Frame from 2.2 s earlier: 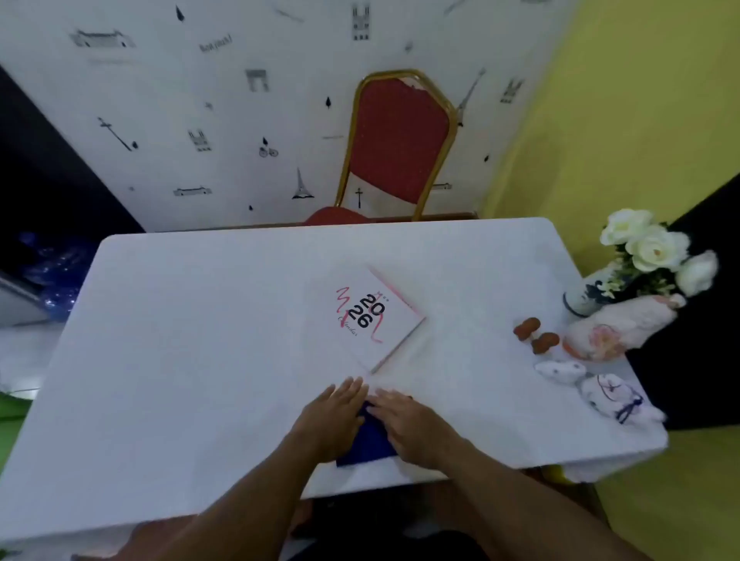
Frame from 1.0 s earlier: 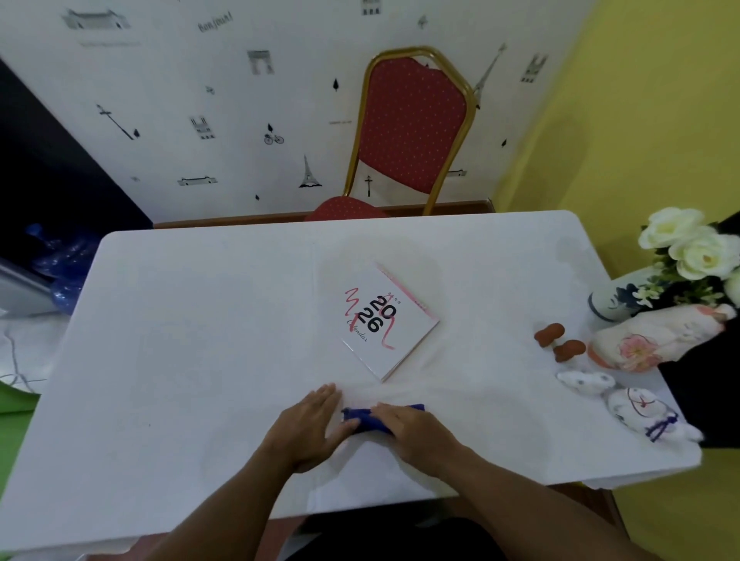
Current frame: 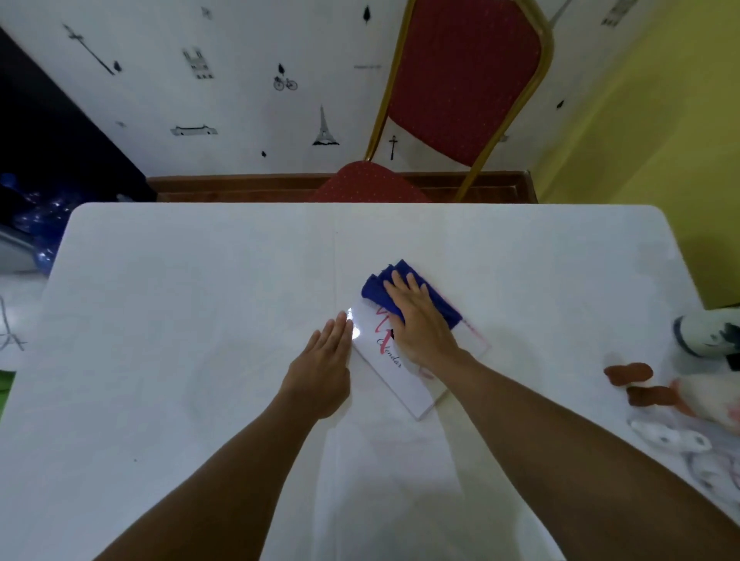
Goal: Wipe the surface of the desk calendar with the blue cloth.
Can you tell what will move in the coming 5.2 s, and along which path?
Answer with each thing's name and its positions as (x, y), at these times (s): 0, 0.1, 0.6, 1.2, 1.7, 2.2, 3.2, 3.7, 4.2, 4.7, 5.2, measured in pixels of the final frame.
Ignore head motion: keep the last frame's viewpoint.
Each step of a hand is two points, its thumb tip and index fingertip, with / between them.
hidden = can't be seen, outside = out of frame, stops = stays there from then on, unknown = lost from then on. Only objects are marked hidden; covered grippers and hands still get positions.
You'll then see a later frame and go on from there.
blue cloth: (407, 294) (405, 296) (415, 372) (410, 351) (435, 316) (430, 358) (417, 302) (429, 382) (422, 362) (403, 413) (411, 348)
left hand: (342, 357)/(347, 314) (342, 357)/(346, 314) (335, 360)/(346, 315) (334, 362)/(346, 318) (329, 363)/(347, 317) (328, 364)/(347, 316) (332, 364)/(347, 319) (346, 372)/(346, 325) (351, 363)/(344, 323) stops
right hand: (395, 309)/(391, 279) (396, 312)/(387, 284) (416, 393)/(389, 370) (406, 369)/(384, 342) (428, 330)/(411, 301) (433, 376)/(404, 350) (416, 321)/(393, 293) (436, 389)/(405, 364) (423, 385)/(396, 352) (419, 408)/(400, 403) (410, 340)/(404, 308)

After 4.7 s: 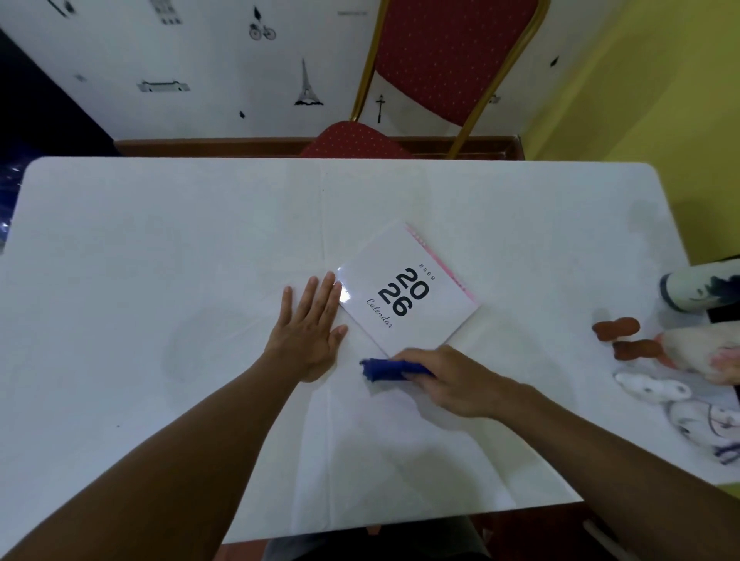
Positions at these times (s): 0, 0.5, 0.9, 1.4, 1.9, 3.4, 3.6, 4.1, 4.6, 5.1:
blue cloth: (395, 370) (403, 307) (397, 262) (404, 276) (408, 329) (392, 304) (397, 339) (406, 352) (420, 388) (405, 448)
left hand: (343, 323)/(332, 282) (344, 323)/(334, 283) (343, 325)/(333, 285) (344, 323)/(334, 283) (344, 323)/(333, 282) (346, 323)/(334, 283) (348, 326)/(335, 281) (373, 349)/(387, 300) (379, 376)/(392, 367) (387, 470)/(386, 419)
right hand: (411, 365)/(391, 362) (402, 299)/(395, 267) (381, 269)/(378, 236) (394, 282)/(383, 252) (401, 344)/(379, 314) (377, 321)/(366, 286) (384, 357)/(364, 322) (422, 346)/(425, 339) (445, 384)/(428, 368) (428, 466)/(414, 422)

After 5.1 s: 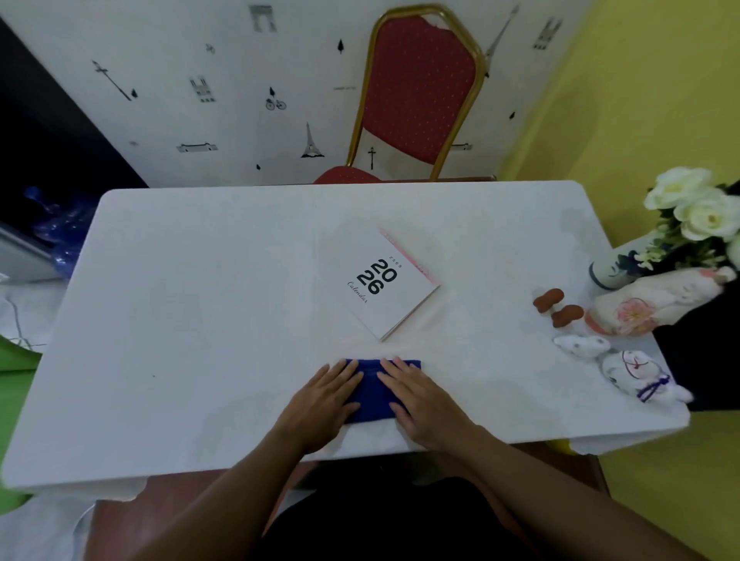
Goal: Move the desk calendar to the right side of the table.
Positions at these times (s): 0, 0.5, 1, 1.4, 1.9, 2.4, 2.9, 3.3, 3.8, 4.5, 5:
white 2026 desk calendar: (383, 283) (383, 283) (383, 284) (383, 283) (375, 266) (368, 268) (370, 281) stops
left hand: (359, 401)/(360, 366) (350, 349)/(356, 322) (342, 278)/(335, 252) (344, 273)/(335, 258) (342, 266)/(321, 249) (319, 274)/(323, 275) (308, 314)/(323, 280) (309, 322)/(324, 286) (305, 329)/(319, 292) (304, 325)/(302, 284) (336, 315)/(326, 262)
right hand: (393, 403)/(383, 372) (406, 359)/(402, 336) (403, 317)/(408, 314) (405, 312)/(407, 297) (415, 291)/(427, 266) (407, 300)/(420, 264) (422, 311)/(408, 290) (427, 312)/(413, 295) (432, 316)/(416, 305) (447, 313)/(433, 281) (426, 310)/(421, 262)

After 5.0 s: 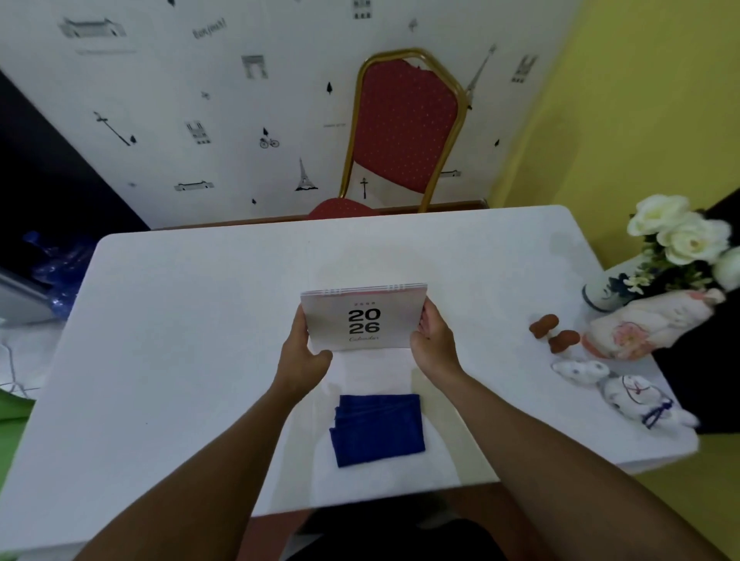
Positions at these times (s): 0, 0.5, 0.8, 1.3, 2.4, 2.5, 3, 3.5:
white 2026 desk calendar: (364, 317) (435, 283) (504, 263) (531, 261) (553, 267) (553, 267) (559, 267) (560, 267)
left hand: (331, 353)/(319, 301) (403, 306)/(400, 252) (465, 283)/(467, 233) (493, 272)/(498, 231) (527, 265)/(528, 232) (528, 263)/(528, 232) (534, 264)/(531, 232) (511, 269)/(501, 231)
right hand: (422, 344)/(414, 295) (481, 316)/(485, 276) (544, 294)/(553, 261) (564, 294)/(581, 263) (567, 319)/(597, 292) (567, 320)/(598, 293) (568, 319)/(605, 293) (567, 321)/(612, 294)

